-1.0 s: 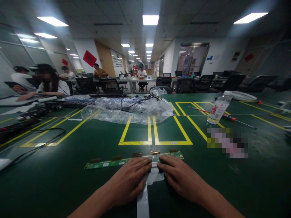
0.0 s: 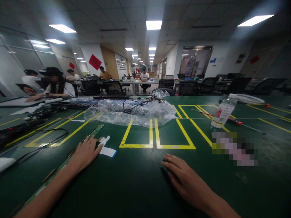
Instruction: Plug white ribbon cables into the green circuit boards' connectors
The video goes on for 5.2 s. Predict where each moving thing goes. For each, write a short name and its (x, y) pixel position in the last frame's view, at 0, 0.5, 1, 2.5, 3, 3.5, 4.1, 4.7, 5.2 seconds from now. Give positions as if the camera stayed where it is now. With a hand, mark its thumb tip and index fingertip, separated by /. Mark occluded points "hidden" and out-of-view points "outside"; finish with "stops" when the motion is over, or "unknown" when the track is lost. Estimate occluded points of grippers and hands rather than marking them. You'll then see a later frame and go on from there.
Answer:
long green circuit board: (76, 162) (71, 161) (71, 161) (135, 161) (136, 161) (136, 160) (135, 160) (130, 163) (66, 166)
white ribbon cable: (123, 168) (146, 196) (143, 197) (143, 194) (143, 194) (137, 193) (137, 193) (136, 197) (102, 149)
right hand: (170, 174)/(160, 162) (191, 147)/(168, 142) (189, 149)/(168, 143) (170, 182)/(158, 171) (169, 183)/(155, 167) (168, 183)/(155, 168) (168, 182)/(156, 171) (166, 179)/(154, 161) (168, 175)/(160, 159)

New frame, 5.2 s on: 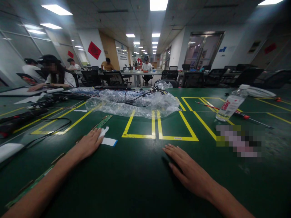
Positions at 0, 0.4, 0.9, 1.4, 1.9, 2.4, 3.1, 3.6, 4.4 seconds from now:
long green circuit board: (70, 154) (67, 154) (69, 150) (100, 151) (136, 152) stops
white ribbon cable: (105, 139) (105, 137) (143, 176) (143, 175) (143, 180) (141, 181) (141, 182) (139, 180) (138, 180)
left hand: (104, 136)/(102, 129) (103, 134)/(96, 129) (144, 170)/(151, 152) unknown
right hand: (170, 166)/(162, 150) (171, 167)/(163, 151) (169, 169)/(160, 155) (167, 175)/(158, 156) (166, 179)/(156, 159) stops

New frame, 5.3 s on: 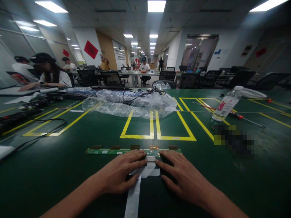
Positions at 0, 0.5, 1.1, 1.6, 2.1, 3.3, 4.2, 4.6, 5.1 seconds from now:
long green circuit board: (134, 152) (134, 152) (133, 152) (132, 151) (133, 151) (134, 152) (135, 152) (135, 151) (89, 155)
white ribbon cable: (137, 181) (138, 180) (137, 181) (136, 181) (136, 181) (136, 182) (136, 182) (136, 181) (120, 153)
left hand: (136, 176)/(150, 161) (137, 173)/(150, 161) (137, 174)/(150, 161) (137, 175)/(151, 161) (137, 176)/(150, 162) (139, 175)/(151, 160) (138, 172)/(149, 161) (138, 170)/(149, 160) (119, 146)/(121, 136)

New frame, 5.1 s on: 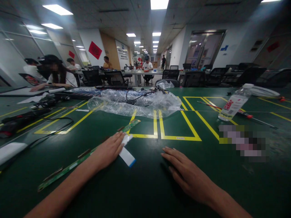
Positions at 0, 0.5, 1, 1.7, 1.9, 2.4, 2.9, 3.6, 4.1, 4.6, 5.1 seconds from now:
long green circuit board: (95, 153) (65, 154) (62, 153) (68, 154) (98, 149) (136, 154) stops
white ribbon cable: (124, 151) (100, 136) (132, 164) (145, 181) (144, 181) (144, 182) (142, 184) stops
left hand: (123, 145)/(124, 135) (97, 133)/(93, 129) (135, 156)/(140, 143) (104, 134)/(96, 132) (127, 147)/(127, 135) (144, 178)/(156, 162) (142, 178)/(155, 162) (143, 177)/(153, 166) (144, 172)/(154, 162) (142, 173)/(154, 162) (144, 173)/(155, 160)
right hand: (172, 170)/(161, 156) (172, 170)/(163, 157) (171, 170)/(161, 158) (168, 178)/(156, 163) (168, 180)/(155, 163) (168, 184)/(156, 162) (167, 183)/(155, 163) (168, 176)/(159, 164) (168, 176)/(158, 162) (168, 171)/(157, 161) (167, 171)/(157, 161)

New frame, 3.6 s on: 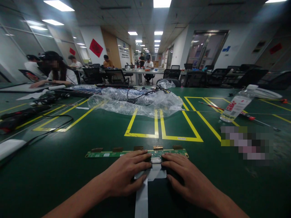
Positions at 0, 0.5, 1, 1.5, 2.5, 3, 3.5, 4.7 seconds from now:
long green circuit board: (138, 154) (138, 152) (138, 152) (138, 152) (138, 152) (138, 152) (133, 153) (70, 151)
white ribbon cable: (143, 184) (141, 183) (141, 183) (141, 184) (141, 183) (140, 182) (138, 184) (115, 142)
left hand: (144, 178)/(154, 166) (145, 173)/(155, 163) (143, 174)/(155, 163) (144, 174)/(156, 161) (144, 173)/(154, 164) (144, 172)/(153, 161) (142, 172)/(158, 159) (115, 137)/(115, 130)
right hand: (169, 178)/(160, 164) (169, 178)/(159, 163) (169, 173)/(158, 162) (168, 173)/(158, 161) (169, 172)/(159, 162) (168, 169)/(158, 161) (170, 175)/(157, 163) (174, 169)/(164, 158)

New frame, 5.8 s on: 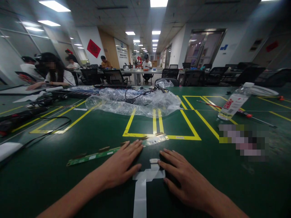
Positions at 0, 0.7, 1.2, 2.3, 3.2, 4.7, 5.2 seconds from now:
long green circuit board: (119, 150) (135, 156) (136, 156) (135, 155) (135, 155) (129, 157) (69, 148)
white ribbon cable: (142, 183) (140, 189) (139, 189) (138, 188) (139, 189) (138, 186) (98, 135)
left hand: (140, 166)/(145, 145) (143, 181)/(156, 166) (143, 178)/(153, 169) (141, 177)/(153, 167) (144, 170)/(153, 161) (144, 172)/(157, 159) (96, 132)/(91, 128)
right hand: (167, 181)/(156, 161) (168, 183)/(156, 165) (169, 179)/(159, 166) (168, 175)/(158, 165) (168, 177)/(157, 161) (168, 174)/(157, 155) (171, 172)/(162, 154)

